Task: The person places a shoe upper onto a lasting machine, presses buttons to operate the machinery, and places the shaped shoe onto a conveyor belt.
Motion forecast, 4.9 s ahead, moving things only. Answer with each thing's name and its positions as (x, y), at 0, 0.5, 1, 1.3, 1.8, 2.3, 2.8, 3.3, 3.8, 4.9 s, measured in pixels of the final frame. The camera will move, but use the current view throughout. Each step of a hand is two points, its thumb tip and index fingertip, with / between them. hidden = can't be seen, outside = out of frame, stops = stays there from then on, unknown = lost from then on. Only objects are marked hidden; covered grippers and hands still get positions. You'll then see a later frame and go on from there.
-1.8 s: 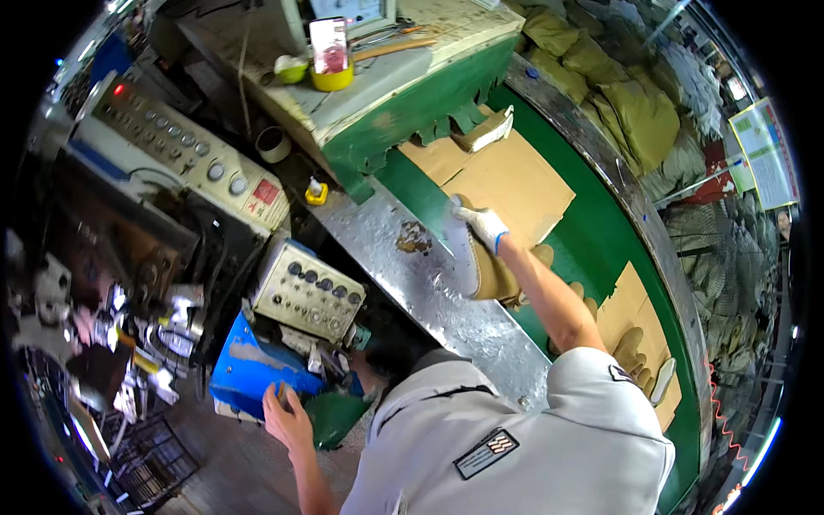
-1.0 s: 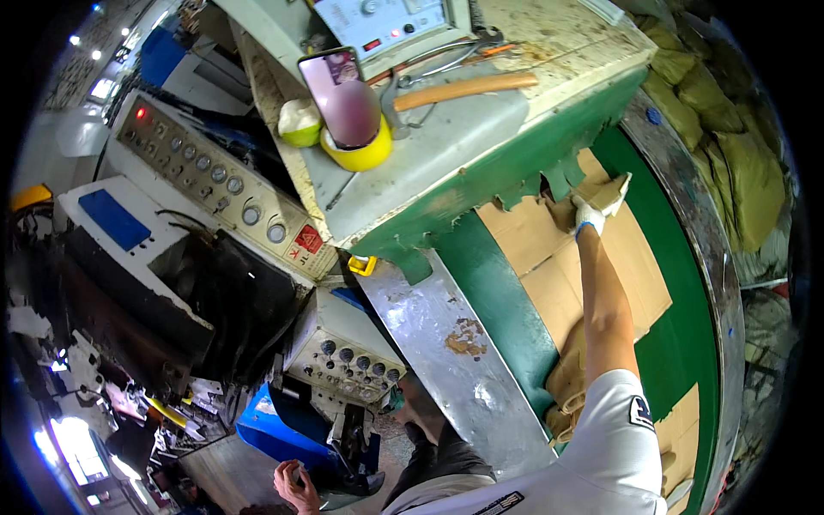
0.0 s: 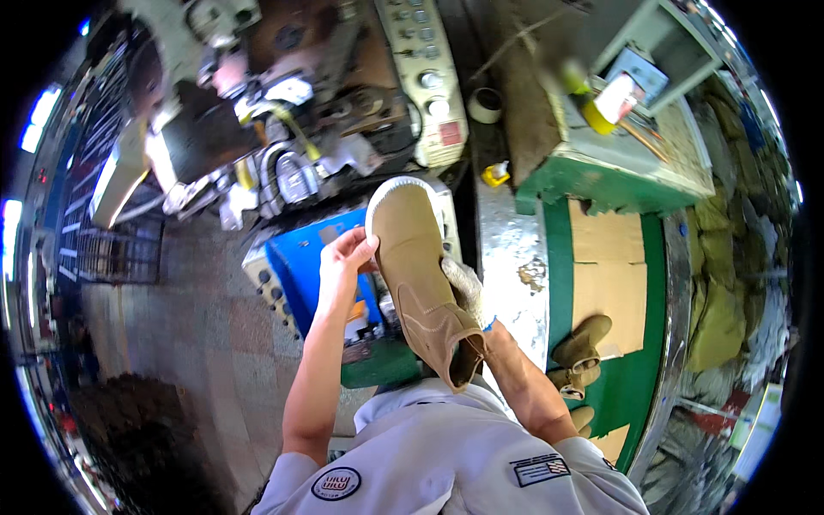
tan suede boot: (420, 277) (313, 244) (312, 240) (307, 238) (314, 235) (323, 232) (316, 238) (308, 236) (316, 236) (301, 233)
left hand: (368, 237)/(373, 232) (278, 237)/(266, 222) (278, 235)/(310, 229) (275, 236)/(302, 230) (284, 237)/(307, 232) (286, 239)/(320, 237) (279, 245)/(300, 241) (332, 280)/(290, 256) (317, 282)/(285, 260) (306, 279)/(287, 256)
right hand: (444, 262)/(423, 251) (326, 221)/(320, 213) (314, 206)/(310, 211) (307, 206)/(327, 182) (316, 203)/(325, 195) (325, 212)/(323, 218) (340, 228)/(348, 217) (457, 289)/(458, 278) (456, 287)/(454, 276) (444, 300)/(445, 286)

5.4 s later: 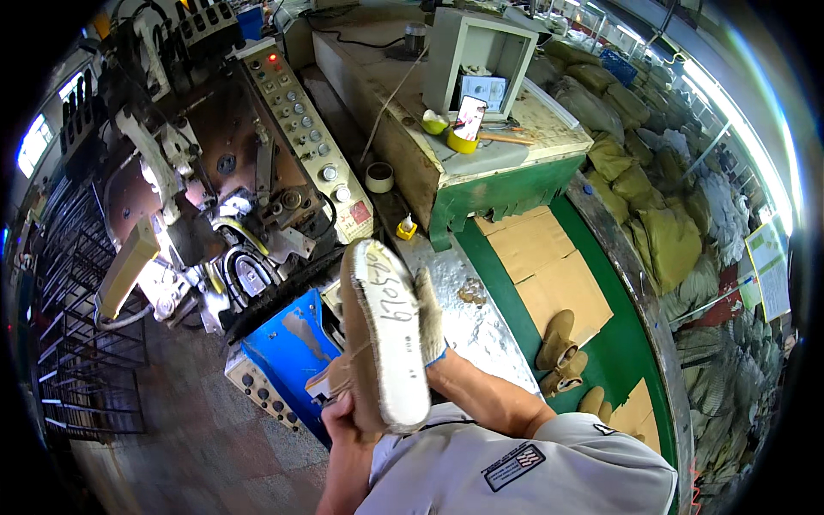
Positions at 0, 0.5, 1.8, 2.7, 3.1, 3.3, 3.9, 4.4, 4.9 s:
tan suede boot: (382, 337) (425, 338) (560, 330) stops
tan suede boot: hidden hidden hidden (487, 277) (397, 309) (351, 321) (282, 309) stops
left hand: (349, 399)/(358, 364) (404, 296)/(406, 285) (346, 385)/(338, 382) (356, 371)/(348, 369) (343, 301)/(343, 297) (305, 303)/(308, 301) (249, 309)/(245, 308) (254, 316)/(279, 313) (256, 316)/(282, 315)
right hand: (428, 271)/(377, 271) (458, 292)/(425, 284) (463, 245)/(467, 257) (498, 252)/(486, 250) (413, 293)/(394, 294) (361, 299)/(350, 296) (287, 287)/(283, 290) (288, 292)/(285, 296) (290, 290)/(286, 296)

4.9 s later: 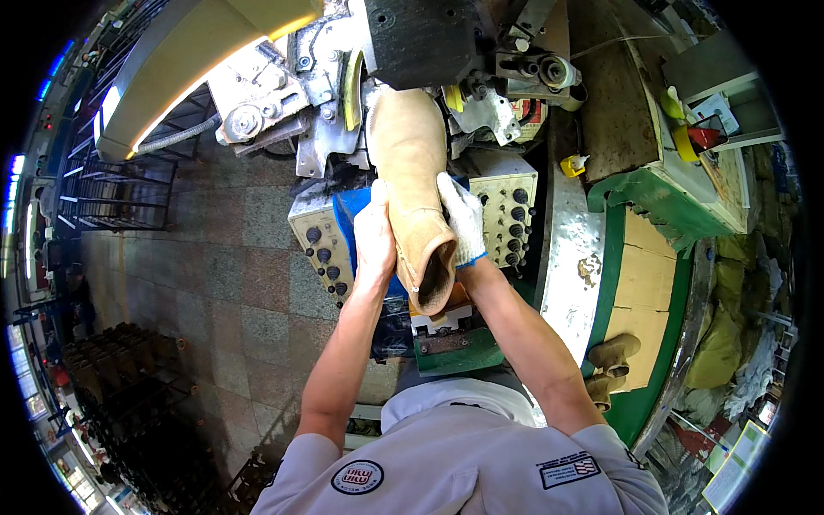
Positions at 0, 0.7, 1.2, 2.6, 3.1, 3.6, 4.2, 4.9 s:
tan suede boot: (415, 200) (416, 216) (436, 203) (415, 213) (530, 338) (619, 355) (614, 321) (617, 346)
left hand: (372, 185)/(405, 193) (367, 201)/(390, 199) (446, 257)/(389, 216) (426, 251)/(394, 216) (448, 358)/(468, 319) (602, 296)/(594, 290) (459, 303)/(447, 291) (459, 306)/(449, 302)
right hand: (440, 174)/(424, 173) (461, 194)/(453, 184) (479, 307)/(493, 268) (502, 285)/(504, 255) (607, 278)/(537, 237) (631, 340)/(619, 294) (614, 309)/(615, 312) (659, 223)/(650, 244)

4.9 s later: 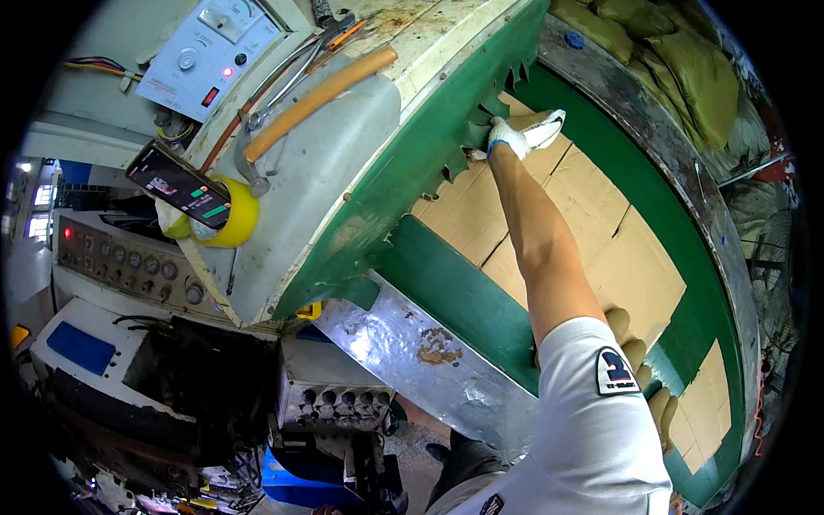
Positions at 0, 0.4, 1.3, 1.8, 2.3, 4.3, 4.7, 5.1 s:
tan suede boot: (525, 131) (542, 210) outside outside outside outside outside outside
left hand: (335, 511)/(331, 510) (337, 506)/(330, 504) (270, 499)/(261, 491) (246, 506)/(241, 488) (251, 497)/(259, 479) outside outside (285, 512)/(265, 512)
right hand: (489, 123)/(516, 147) (545, 221)/(533, 205) (290, 494)/(288, 480) (242, 491)/(243, 478) (243, 487)/(250, 476) (396, 359)/(397, 347) (394, 408)/(392, 398) (357, 460)/(358, 441)

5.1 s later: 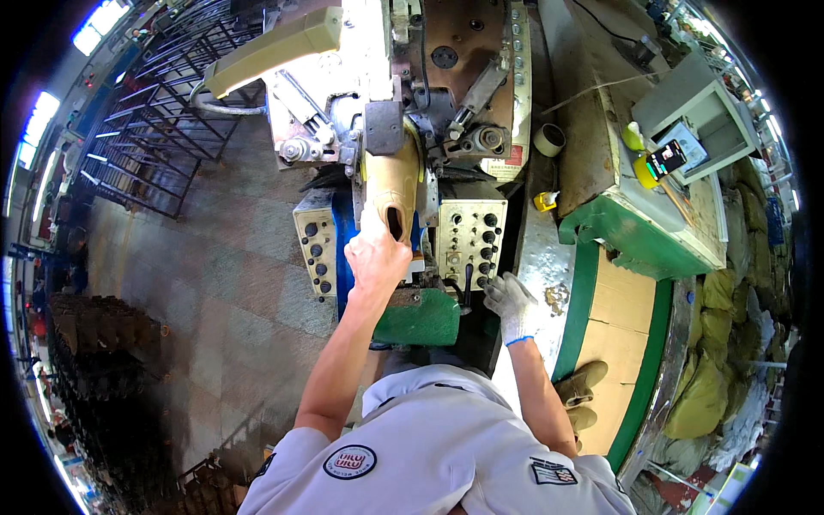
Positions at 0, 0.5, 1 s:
tan suede boot: (391, 184) (417, 244) (512, 314)
left hand: (400, 230)/(381, 205) (404, 296)/(394, 267) (465, 344)/(468, 302)
right hand: (512, 279)/(507, 274) (472, 261)/(465, 242) (545, 315)/(519, 282)

